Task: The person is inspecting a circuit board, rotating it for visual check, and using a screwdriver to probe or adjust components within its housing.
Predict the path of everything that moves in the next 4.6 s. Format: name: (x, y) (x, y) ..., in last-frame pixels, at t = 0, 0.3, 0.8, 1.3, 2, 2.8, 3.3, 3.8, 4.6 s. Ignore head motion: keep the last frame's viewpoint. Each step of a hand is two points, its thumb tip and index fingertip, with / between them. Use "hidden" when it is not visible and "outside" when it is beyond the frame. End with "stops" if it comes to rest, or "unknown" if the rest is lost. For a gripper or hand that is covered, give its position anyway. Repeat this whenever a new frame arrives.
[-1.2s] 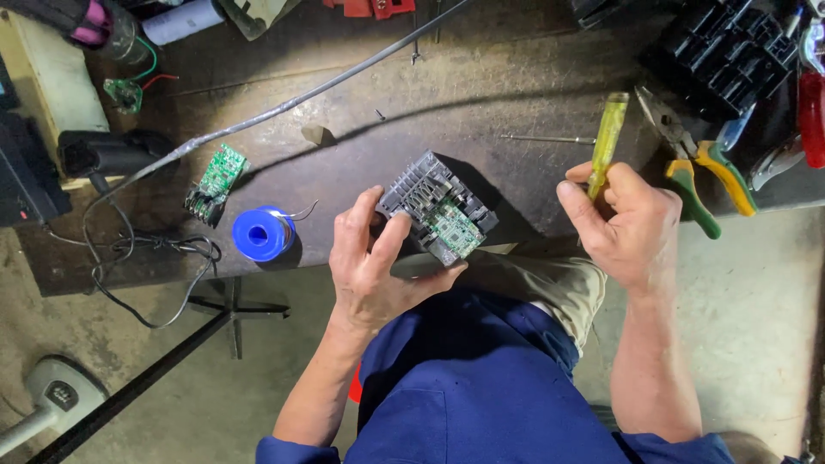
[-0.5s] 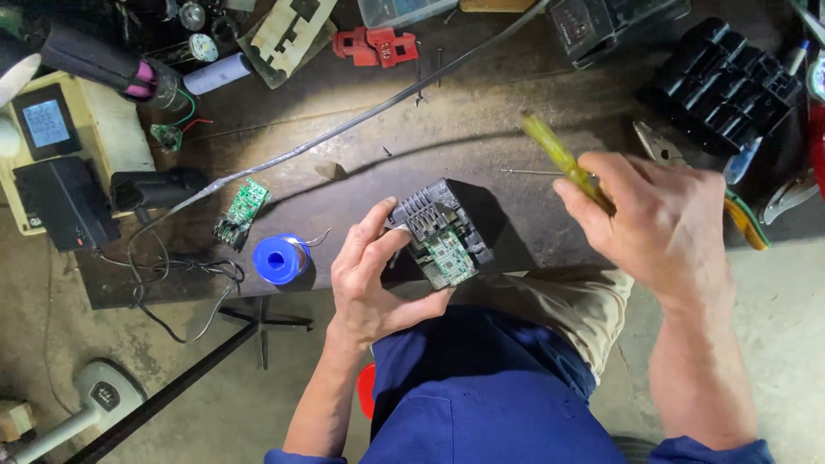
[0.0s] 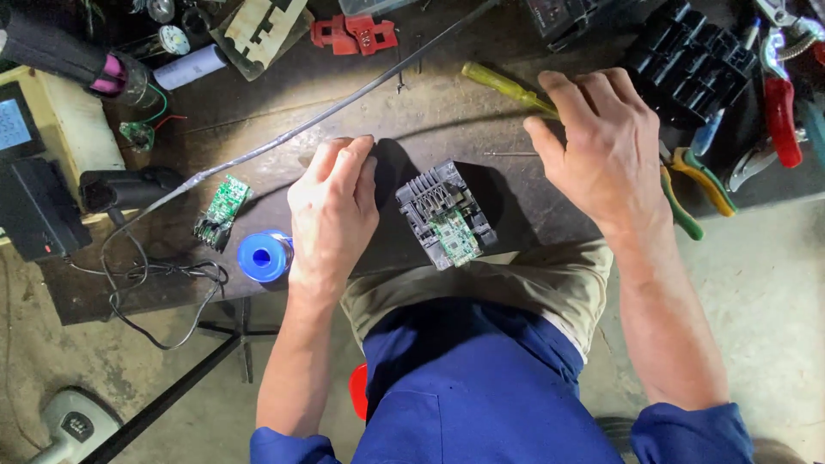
black battery housing with green circuit board: (445, 215) (445, 215) (445, 215) (445, 215) (437, 215) (434, 202) stops
left hand: (364, 160)/(370, 144) (366, 148)/(371, 141) (413, 266)/(405, 265) (463, 304)/(438, 310) (481, 243)/(392, 208) (429, 245)/(375, 212) (419, 240)/(375, 214) (420, 240)/(378, 217) (418, 238)/(382, 217)
right hand: (534, 111)/(550, 79) (560, 148)/(579, 137) (511, 243)/(513, 235) (465, 310)/(456, 306) (439, 196)/(441, 197) (434, 190)/(439, 193) (427, 194)/(425, 194) (429, 193)/(429, 193) (416, 199)/(422, 205)

